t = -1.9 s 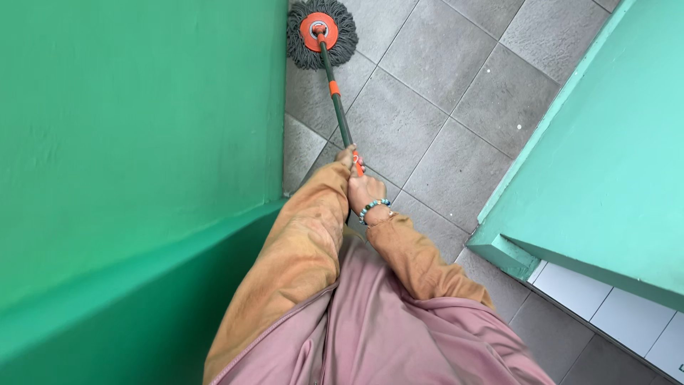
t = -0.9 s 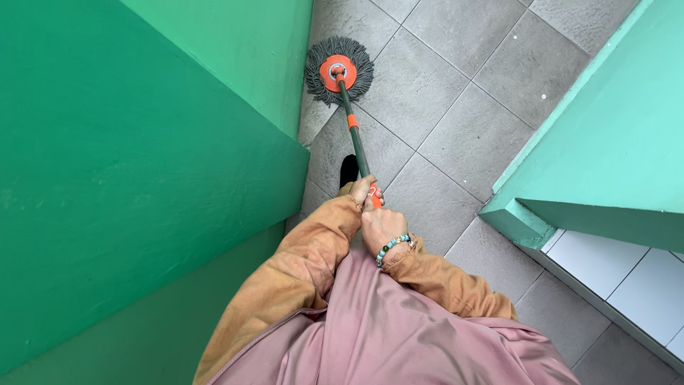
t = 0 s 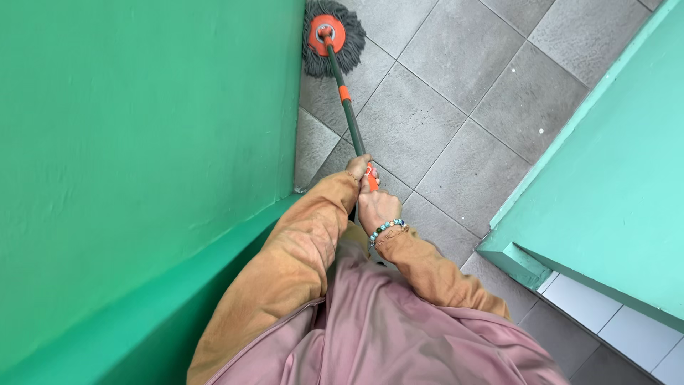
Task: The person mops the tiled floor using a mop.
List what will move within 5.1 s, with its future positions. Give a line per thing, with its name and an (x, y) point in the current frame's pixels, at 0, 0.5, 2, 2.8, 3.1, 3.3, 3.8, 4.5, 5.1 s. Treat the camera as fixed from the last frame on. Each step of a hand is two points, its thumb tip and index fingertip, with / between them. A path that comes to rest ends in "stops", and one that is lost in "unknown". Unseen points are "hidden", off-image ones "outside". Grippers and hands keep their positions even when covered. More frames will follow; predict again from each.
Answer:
mop with orange and gray head: (344, 93) (355, 111) (395, 134) (431, 135) (486, 181) (513, 218) (491, 198) (368, 132) (360, 228)
left hand: (372, 156)/(371, 161) (382, 173)/(382, 179) (403, 199)/(399, 201) (439, 217)/(435, 221) (471, 261)/(467, 266) (479, 287)/(474, 288) (447, 253)/(442, 253) (372, 193)/(369, 194) (377, 285)/(375, 289)
right hand: (369, 196)/(371, 177) (381, 219)/(381, 202) (389, 237)/(394, 223) (439, 259)/(441, 233) (457, 293)/(471, 273) (461, 308)/(479, 293) (417, 276)/(445, 263) (355, 241)/(363, 223) (371, 360)/(375, 330)

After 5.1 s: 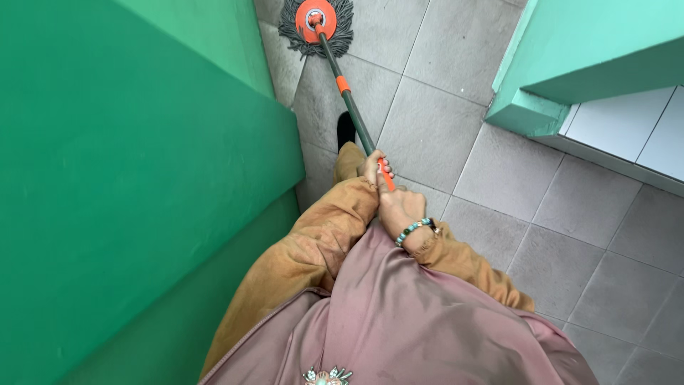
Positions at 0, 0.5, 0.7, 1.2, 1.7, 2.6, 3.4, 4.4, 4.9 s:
mop with orange and gray head: (342, 83) (343, 89) (338, 67) outside outside (349, 80) outside (377, 110) (385, 92)
left hand: (383, 158)/(382, 163) (390, 156)/(392, 160) (389, 138)/(390, 142) (368, 48)/(371, 53) (362, 61)/(362, 70) (400, 140)/(401, 144) (352, 42)/(354, 44) (436, 173)/(439, 176) (418, 165)/(419, 170)
right hand: (389, 203)/(384, 172) (395, 198)/(386, 172) (391, 176)/(383, 150) (373, 73)/(358, 48) (366, 86)/(363, 76) (416, 184)/(402, 157) (354, 65)/(349, 53) (454, 225)/(438, 195) (418, 207)/(426, 180)

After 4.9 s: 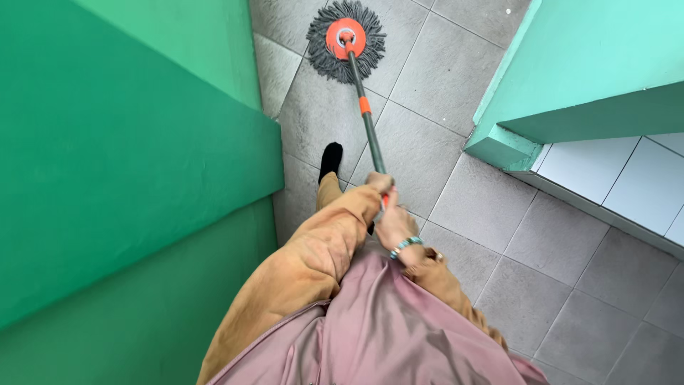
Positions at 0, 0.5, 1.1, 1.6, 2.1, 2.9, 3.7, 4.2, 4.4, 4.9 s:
mop with orange and gray head: (364, 105) (357, 18) (361, 26) (368, 119) (389, 83) (407, 3) (418, 154) (447, 145) (469, 119) (525, 49)
left hand: (393, 180)/(394, 185) (356, 114)/(355, 118) (368, 117)/(368, 126) (379, 189)/(369, 178) (390, 157)/(380, 149) (400, 84)/(389, 74) (401, 205)/(396, 193) (420, 194)/(417, 184) (438, 175)/(433, 163) (487, 120)/(475, 102)
right hand: (384, 221)/(394, 195) (339, 136)/(340, 116) (337, 131)/(344, 146) (342, 238)/(357, 255) (358, 184)/(367, 199) (376, 109)/(379, 116) (360, 262)/(372, 276) (389, 240)/(397, 254) (416, 211)/(424, 225) (488, 128)/(496, 140)

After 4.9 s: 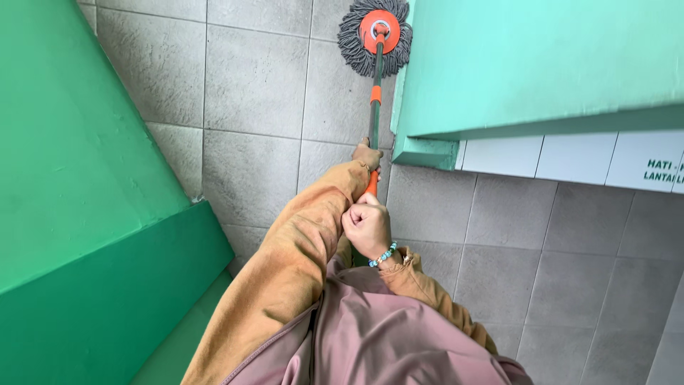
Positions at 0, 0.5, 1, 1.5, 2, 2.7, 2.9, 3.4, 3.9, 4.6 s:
mop with orange and gray head: (376, 94) (391, 61) (378, 171) (379, 240) (385, 206) (388, 106) (384, 113) (364, 182) (352, 237) (332, 114)
left hand: (379, 154)/(366, 135) (401, 121)/(394, 112) (380, 212)/(373, 197) (377, 262)/(378, 262) (386, 235)/(383, 234) (403, 157)/(402, 165) (400, 165)/(397, 172) (386, 224)/(384, 229) (378, 267)/(377, 270) (363, 165)/(363, 171)
right hand: (347, 211)/(358, 221) (387, 171)/(393, 180) (361, 294)/(367, 303) (365, 374)/(375, 384) (379, 333)/(390, 343) (387, 217)/(398, 226) (389, 229)/(398, 236) (379, 306)/(389, 312) (370, 370)/(381, 374) (353, 226)/(361, 232)

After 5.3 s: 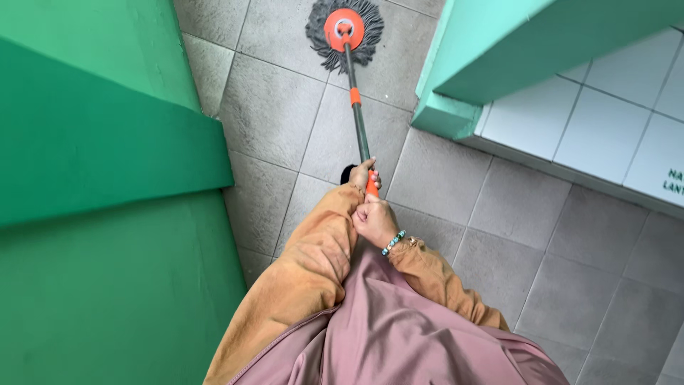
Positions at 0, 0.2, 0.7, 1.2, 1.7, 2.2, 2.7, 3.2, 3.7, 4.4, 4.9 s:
mop with orange and gray head: (355, 96) (355, 138) (357, 173) (347, 78) (338, 2) (346, 10) (325, 24) (279, 122) (270, 138) (369, 92) (384, 102)
left hand: (375, 157)/(372, 165) (372, 190)/(375, 202) (386, 213)/(387, 222) (371, 129)/(375, 141) (358, 94)/(369, 97) (384, 107)/(367, 112) (352, 136)/(339, 138) (297, 216)/(292, 215) (285, 250)/(276, 240) (356, 204)/(338, 186) (352, 209)/(344, 197)
right hand: (356, 211)/(366, 219) (359, 260)/(369, 267) (371, 295)/(384, 303) (360, 181)/(371, 186) (346, 86)/(355, 84) (358, 84)/(363, 78) (327, 110)/(328, 112) (277, 173)/(280, 179) (268, 188)/(273, 195) (350, 138)/(348, 149) (357, 155)/(357, 164)

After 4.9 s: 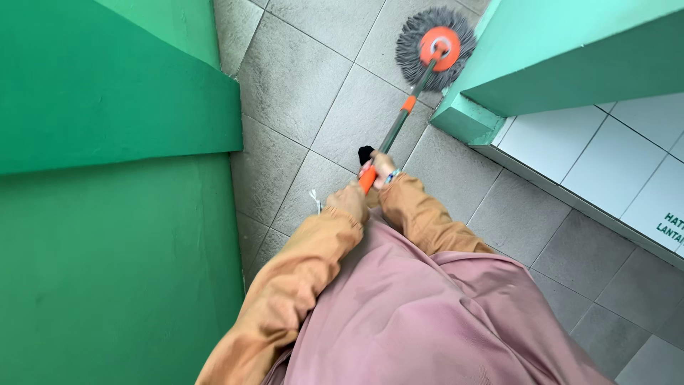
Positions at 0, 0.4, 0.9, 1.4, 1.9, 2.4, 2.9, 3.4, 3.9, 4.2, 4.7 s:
mop with orange and gray head: (409, 104) (461, 24) (431, 53) (322, 146) (320, 142) (303, 34) (289, 41) (282, 174) (277, 138) (280, 144) (278, 144)
left hand: (360, 204)/(353, 191) (425, 139)/(411, 124) (391, 170)/(378, 159) (348, 271)/(331, 263) (371, 252)/(356, 232) (383, 137)/(360, 127) (373, 139)/(347, 130) (342, 279)/(321, 264) (355, 235)/(334, 220) (357, 259)/(330, 236) (360, 244)/(338, 225)
right hand: (372, 149)/(369, 157) (426, 88)/(420, 95) (387, 118)/(385, 123) (320, 198)/(324, 202) (346, 207)/(350, 208) (355, 123)/(360, 115) (340, 127)/(347, 114) (314, 245)/(316, 242) (329, 208)/(328, 207) (328, 235)/(331, 231) (333, 216)/(335, 209)

